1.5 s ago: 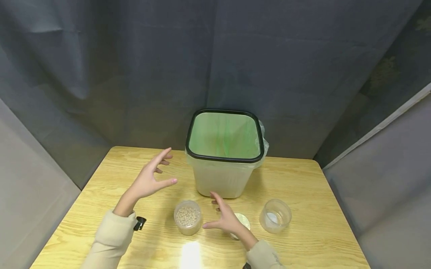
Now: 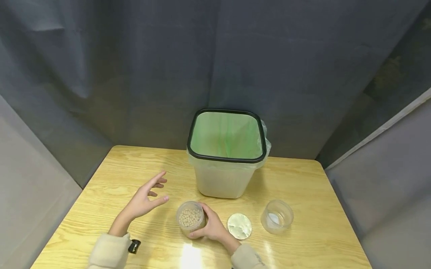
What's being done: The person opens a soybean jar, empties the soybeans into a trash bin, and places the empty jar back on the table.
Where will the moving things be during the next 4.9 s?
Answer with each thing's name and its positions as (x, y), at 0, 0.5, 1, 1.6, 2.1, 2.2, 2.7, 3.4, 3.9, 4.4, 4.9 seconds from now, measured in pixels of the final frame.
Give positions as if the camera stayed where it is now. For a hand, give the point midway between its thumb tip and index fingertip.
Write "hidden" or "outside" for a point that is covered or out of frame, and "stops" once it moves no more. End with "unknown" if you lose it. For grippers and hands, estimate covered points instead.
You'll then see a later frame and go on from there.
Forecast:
clear plastic jar of soybeans: (192, 220) (197, 214) (207, 205) (212, 203) (211, 206) (211, 206) (211, 207) (212, 207) (214, 207) (215, 204) (214, 202)
translucent round jar lid: (190, 215) (195, 210) (202, 202) (204, 201) (204, 204) (204, 205) (204, 205) (206, 205) (208, 205) (208, 202) (208, 199)
left hand: (175, 183) (181, 187) (193, 192) (209, 198) (212, 202) (212, 203) (212, 203) (214, 204) (216, 204) (216, 199) (217, 195)
right hand: (199, 215) (203, 209) (212, 204) (216, 202) (215, 205) (215, 206) (215, 206) (216, 206) (218, 206) (218, 204) (217, 203)

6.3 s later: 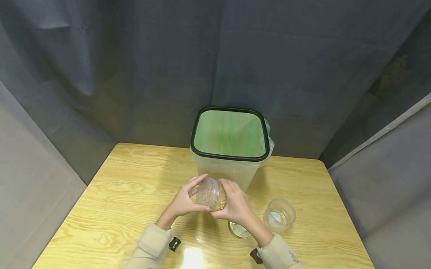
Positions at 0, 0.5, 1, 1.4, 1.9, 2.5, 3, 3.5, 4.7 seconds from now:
clear plastic jar of soybeans: (215, 196) (217, 196) (218, 197) (218, 199) (217, 198) (217, 199) (218, 200) (219, 197) (224, 197)
translucent round jar lid: (207, 193) (209, 194) (210, 195) (210, 197) (209, 196) (208, 195) (209, 197) (204, 188) (177, 200)
left hand: (215, 189) (214, 193) (216, 191) (217, 194) (218, 195) (218, 191) (218, 195) (213, 185) (187, 198)
right hand: (220, 194) (222, 195) (223, 196) (223, 197) (222, 196) (222, 197) (223, 198) (224, 196) (230, 196)

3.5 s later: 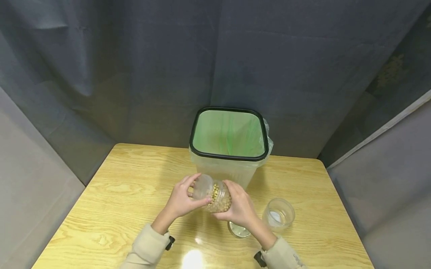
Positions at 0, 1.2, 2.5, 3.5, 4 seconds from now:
clear plastic jar of soybeans: (218, 197) (223, 197) (224, 199) (227, 200) hidden
translucent round jar lid: (203, 188) (176, 200) (176, 211) stops
left hand: (212, 185) (187, 198) (187, 205) (183, 175) unknown
right hand: (224, 196) (230, 196) (230, 198) (233, 199) unknown

